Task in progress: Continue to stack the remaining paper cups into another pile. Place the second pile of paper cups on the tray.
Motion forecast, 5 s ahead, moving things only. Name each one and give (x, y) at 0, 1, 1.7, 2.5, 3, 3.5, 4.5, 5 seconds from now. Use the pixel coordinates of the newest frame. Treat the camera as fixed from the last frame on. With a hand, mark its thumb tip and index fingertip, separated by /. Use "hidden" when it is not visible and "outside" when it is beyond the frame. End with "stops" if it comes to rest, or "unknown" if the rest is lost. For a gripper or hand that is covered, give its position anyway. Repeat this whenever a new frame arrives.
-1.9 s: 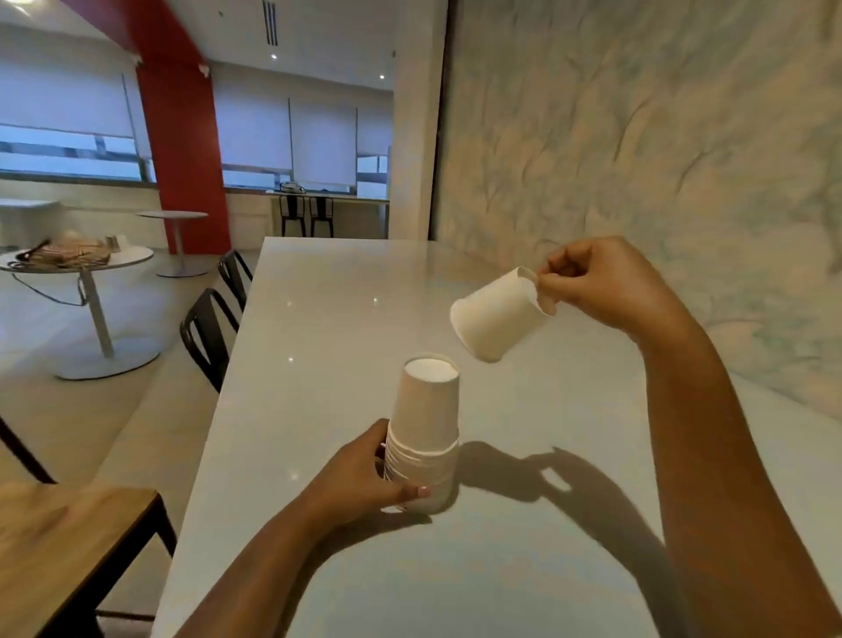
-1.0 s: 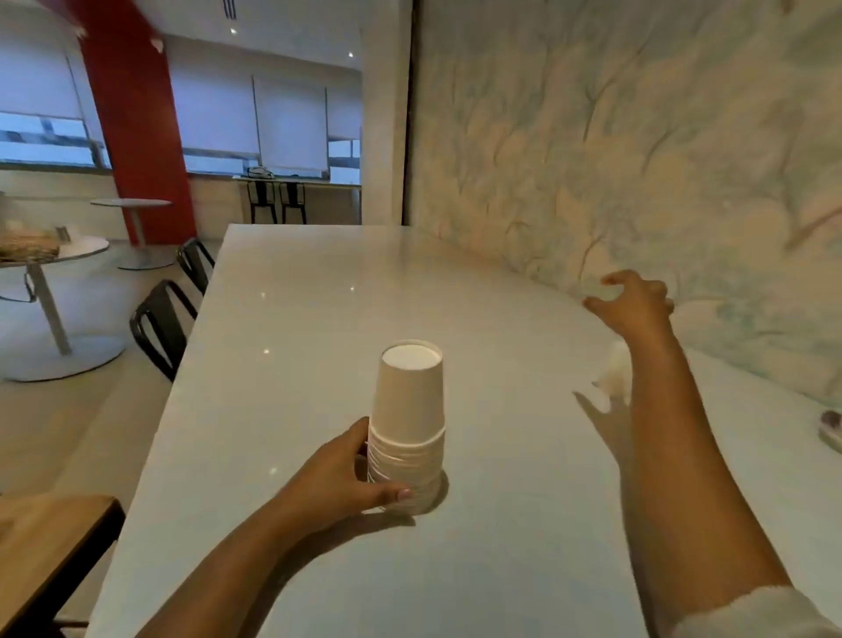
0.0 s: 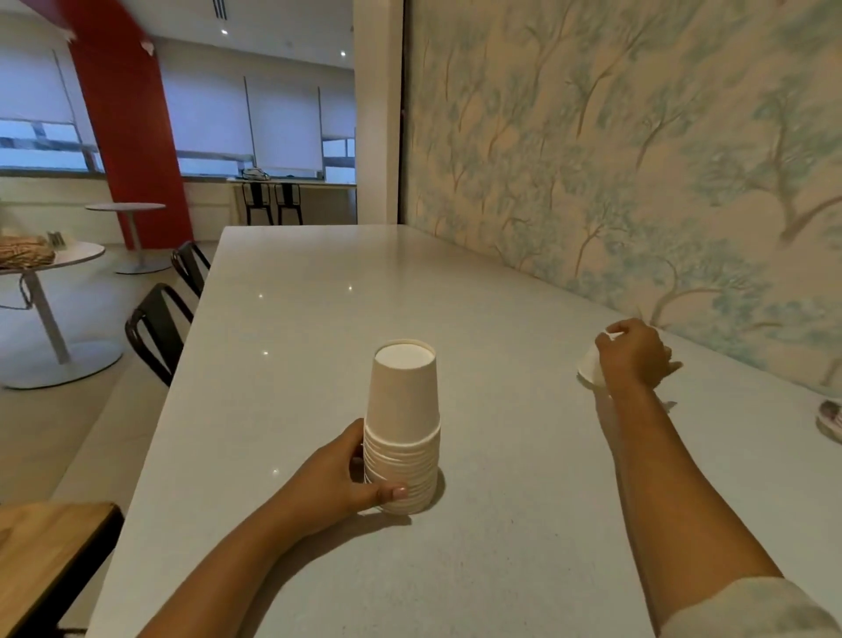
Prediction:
single white paper cup: (595, 366) (401, 381) hidden hidden hidden hidden hidden hidden
stack of white paper cups: (403, 428) (398, 424) (694, 423) outside outside outside stops
left hand: (417, 482)/(397, 415) (413, 476)/(394, 417) (805, 502)/(767, 455) outside outside outside unknown
right hand: (608, 338)/(609, 336) (409, 376)/(423, 322) (722, 421)/(720, 398) outside outside outside unknown

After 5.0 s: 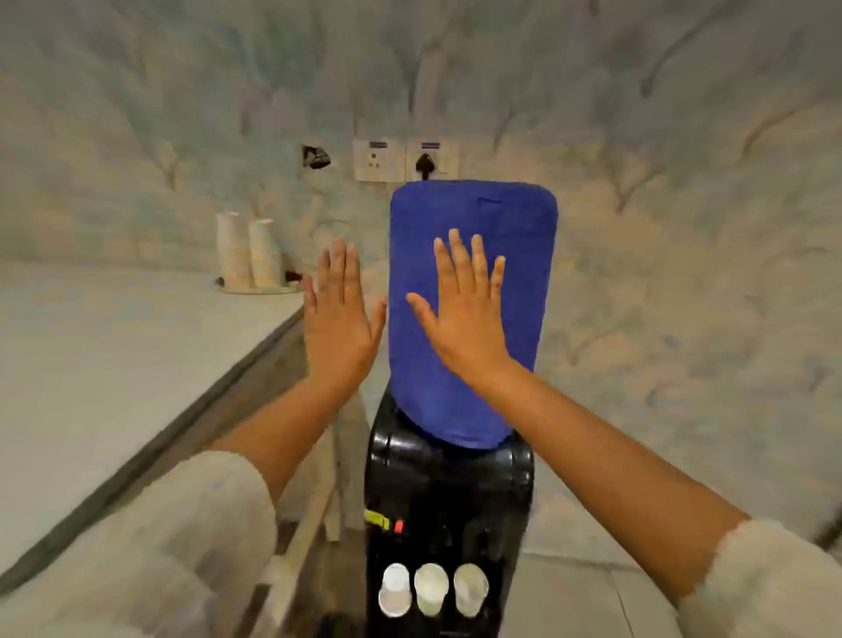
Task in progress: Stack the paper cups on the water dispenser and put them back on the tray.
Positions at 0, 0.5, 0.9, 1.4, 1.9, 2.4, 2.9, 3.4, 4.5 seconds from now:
white paper cup: (395, 589) (395, 589) (395, 589) (395, 589) (395, 589) (378, 635) outside outside hidden
white paper cup: (432, 588) (432, 588) (432, 588) (432, 588) (432, 588) (432, 588) (431, 587) (402, 601) (376, 618)
left hand: (382, 293)/(348, 248) (400, 431)/(377, 395) (357, 548)/(338, 534) unknown
right hand: (410, 293)/(440, 239) (425, 442)/(442, 398) (418, 625)/(416, 605) (409, 630)/(403, 600) (392, 621)/(392, 597) outside (428, 628)/(419, 603) (384, 625)/(402, 587) (467, 625)/(466, 604)

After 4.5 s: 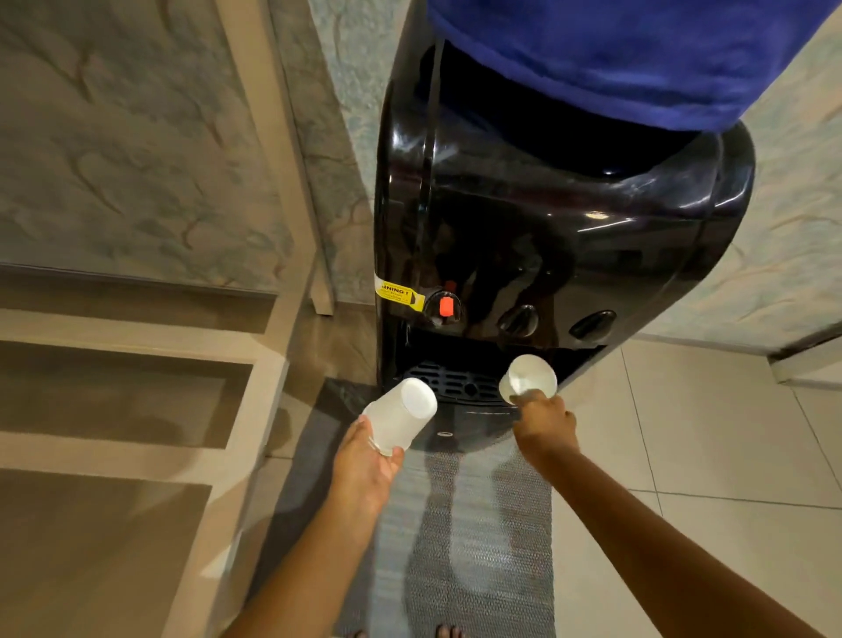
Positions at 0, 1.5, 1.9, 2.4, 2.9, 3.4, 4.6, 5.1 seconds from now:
white paper cup: (528, 380) (479, 18) outside hidden hidden hidden outside outside
left hand: (369, 414)/(378, 405) outside unknown
right hand: (524, 417)/(518, 392) (434, 125)/outside unknown

